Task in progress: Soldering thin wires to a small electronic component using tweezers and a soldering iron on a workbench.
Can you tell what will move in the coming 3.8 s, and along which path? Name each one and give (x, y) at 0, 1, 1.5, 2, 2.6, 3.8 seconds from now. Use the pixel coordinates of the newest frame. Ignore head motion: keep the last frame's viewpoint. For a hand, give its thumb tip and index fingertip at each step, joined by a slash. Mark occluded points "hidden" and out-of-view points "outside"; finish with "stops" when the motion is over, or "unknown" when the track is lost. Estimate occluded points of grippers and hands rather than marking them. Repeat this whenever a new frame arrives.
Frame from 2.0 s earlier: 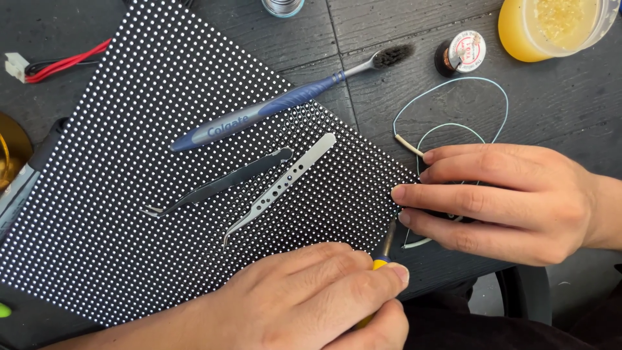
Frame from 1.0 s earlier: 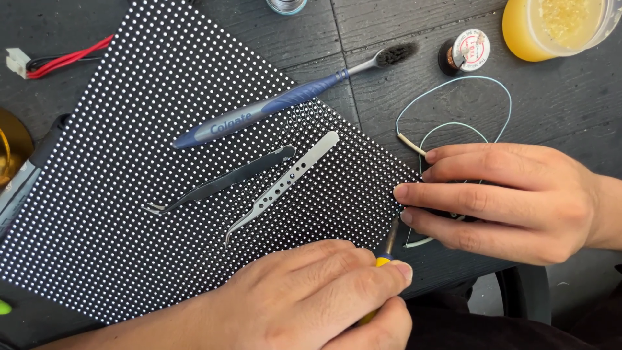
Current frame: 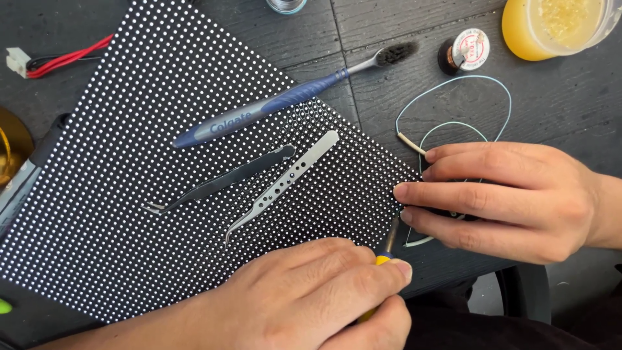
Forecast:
soldering iron with yellow and blue handle: (383, 260) (381, 259) (381, 260) (377, 263) (373, 271) hidden
left hand: (383, 292)/(390, 304) (378, 295)/(388, 309) (381, 298)/(390, 307) (374, 300)/(385, 314) (391, 309)/(383, 309) unknown

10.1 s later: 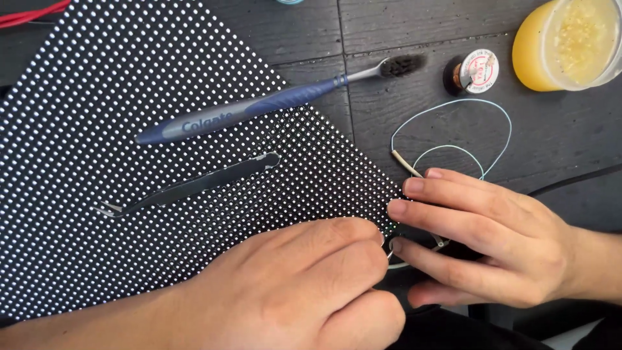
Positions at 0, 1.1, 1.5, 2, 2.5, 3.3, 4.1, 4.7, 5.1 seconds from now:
silver perforated curved tweezers: (387, 257) (369, 275) (370, 273) (369, 274) (370, 274) (368, 275) (369, 272) hidden hidden
left hand: (378, 291)/(355, 290) (374, 279)/(330, 285) (375, 272)/(330, 282) (371, 272)/(328, 280) (372, 272)/(330, 280) (371, 277)/(330, 283) (367, 274)/(323, 280) (366, 277)/(322, 280) (366, 281)/(326, 281)
right hand: (410, 300)/(402, 240) (404, 289)/(398, 234) (404, 286)/(398, 234) stops

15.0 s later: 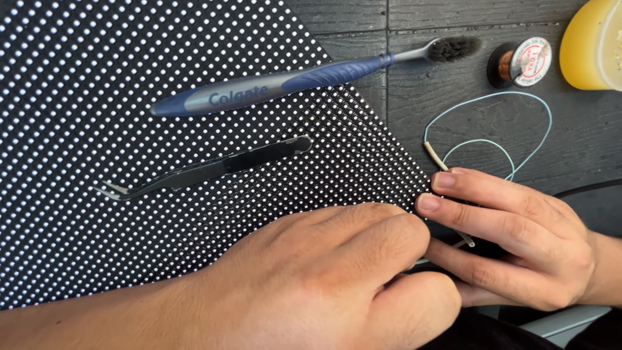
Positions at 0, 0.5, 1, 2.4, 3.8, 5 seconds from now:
left hand: (415, 285)/(373, 286) (411, 288)/(370, 288) (411, 286)/(371, 287) (412, 286)/(372, 290) (398, 285)/(382, 300) (414, 285)/(371, 290)

